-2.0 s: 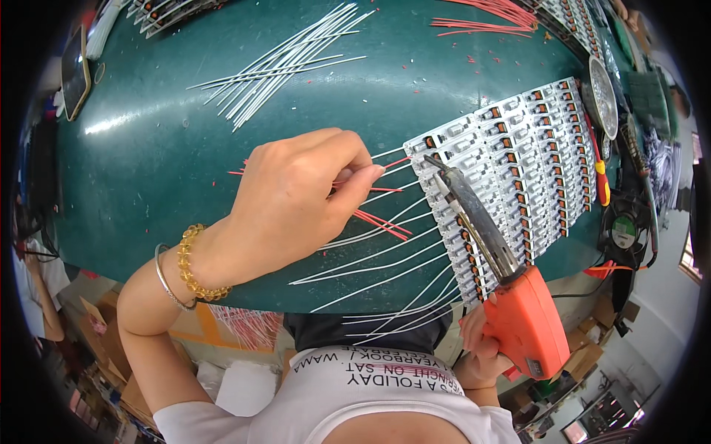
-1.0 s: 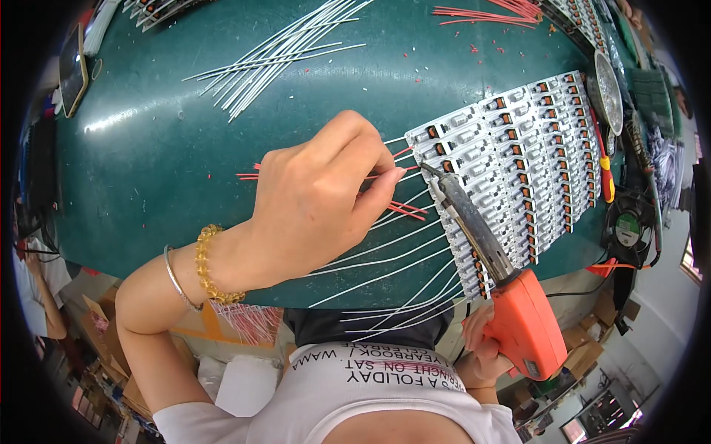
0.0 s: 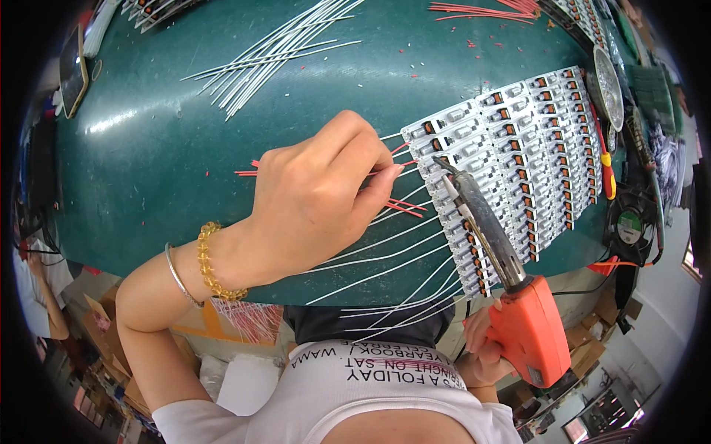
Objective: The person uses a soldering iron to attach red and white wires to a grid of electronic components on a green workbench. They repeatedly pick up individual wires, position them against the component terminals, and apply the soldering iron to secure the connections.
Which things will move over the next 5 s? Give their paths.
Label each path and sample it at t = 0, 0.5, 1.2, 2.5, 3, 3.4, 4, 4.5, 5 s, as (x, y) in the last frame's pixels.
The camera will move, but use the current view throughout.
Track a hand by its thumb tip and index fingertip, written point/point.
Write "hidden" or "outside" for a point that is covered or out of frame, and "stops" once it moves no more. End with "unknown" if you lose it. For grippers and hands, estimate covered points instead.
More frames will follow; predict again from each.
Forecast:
bunch of red wires: (364, 186) (353, 186) (350, 187) (363, 182) (364, 182) (365, 181) (366, 198) stops
left hand: (377, 169)/(372, 168) (377, 171)/(373, 166) (379, 180)/(370, 177) (376, 176)/(368, 177) (375, 174)/(367, 175) (376, 174)/(367, 177) (389, 198)/(384, 198) (382, 197)/(377, 199) (383, 196)/(375, 198)
right hand: (481, 348)/(496, 297) (464, 350)/(485, 300) (496, 357)/(497, 303) (470, 344)/(487, 307) (461, 335)/(468, 321) (477, 355)/(495, 300) (515, 338)/(497, 299) (495, 360)/(493, 312) (478, 359)/(497, 307)

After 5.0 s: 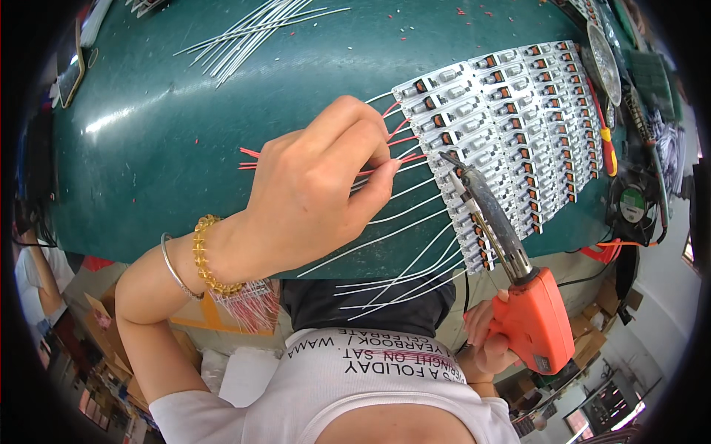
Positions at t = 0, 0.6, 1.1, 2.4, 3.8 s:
orange soldering gun: (531, 294) (532, 294) (524, 295) (565, 285) (518, 310)
bunch of red wires: (360, 174) (362, 169) (329, 144) stops
bunch of red wires: hidden hidden hidden outside (365, 212)
left hand: (377, 162)/(368, 163) (377, 161)/(373, 159) (391, 179)/(389, 177) outside (373, 207)/(366, 216)
right hand: (482, 341)/(499, 287) (507, 345)/(503, 284) (488, 348)/(489, 301) (535, 325)/(535, 272) (475, 345)/(468, 314)

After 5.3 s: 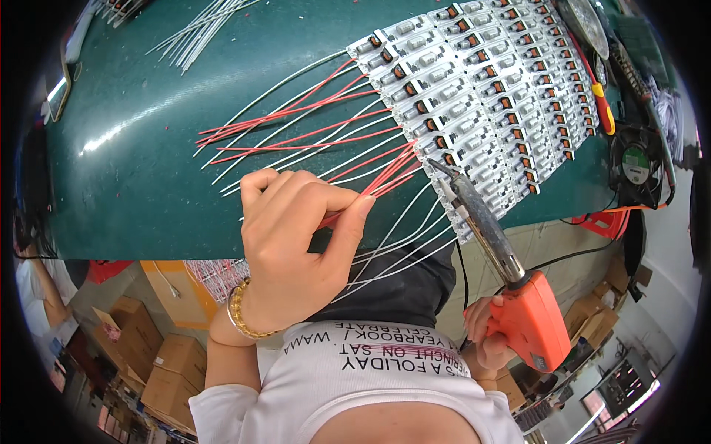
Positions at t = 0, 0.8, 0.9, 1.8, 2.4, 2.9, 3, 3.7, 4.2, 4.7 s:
orange soldering gun: (526, 297) (526, 302) (526, 302) (523, 308) (519, 313) (518, 316) (518, 314) (507, 313) (515, 319) (511, 324)
bunch of red wires: (349, 206) (349, 204) (349, 205) (368, 209) (384, 224) (383, 224) (384, 223) (391, 241) (392, 240) (389, 251)
left hand: (361, 199)/(351, 211) (359, 199)/(354, 206) (361, 199)/(355, 206) (379, 198)/(372, 206) (384, 221)/(380, 235) (382, 221)/(378, 234) (382, 221)/(379, 232) (386, 240)/(385, 244) (386, 239)/(384, 243) (394, 245)/(394, 247)
right hand: (480, 340)/(486, 297) (475, 346)/(496, 287) (474, 345)/(496, 287) (481, 349)/(491, 300) (479, 350)/(475, 323) (472, 344)/(467, 327) (476, 350)/(474, 323) (471, 339)/(470, 327) (468, 358)/(487, 312) (473, 358)/(471, 332)

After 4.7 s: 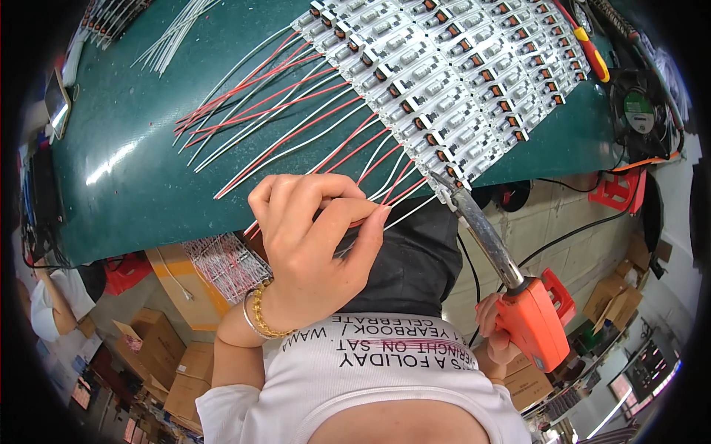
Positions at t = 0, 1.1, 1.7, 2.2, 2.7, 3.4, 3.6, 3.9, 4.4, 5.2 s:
orange soldering gun: (524, 303) (522, 303) (562, 271) (565, 219) (560, 212) hidden hidden hidden hidden (527, 298)
bunch of red wires: (364, 219) hidden (345, 206) stops
bunch of red wires: hidden hidden hidden outside outside outside outside outside outside (382, 225)
right hand: (483, 343)/(482, 315) (482, 342)/(484, 319) (528, 321)/(530, 255) (546, 257)/(542, 214) (541, 251)/(536, 210) unknown

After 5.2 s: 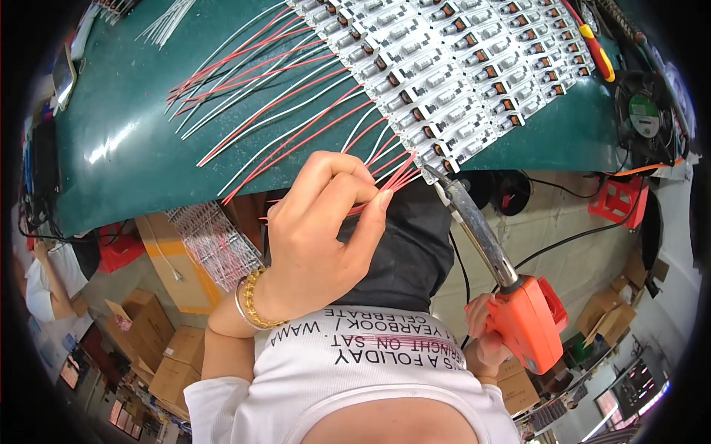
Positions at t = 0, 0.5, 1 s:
orange soldering gun: (518, 301) (527, 307) (540, 315)
left hand: (377, 193)/(372, 199) (379, 195)/(374, 199) (391, 207)/(387, 206)
right hand: (474, 328)/(470, 315) (471, 329)/(474, 314) (498, 366)/(504, 296)

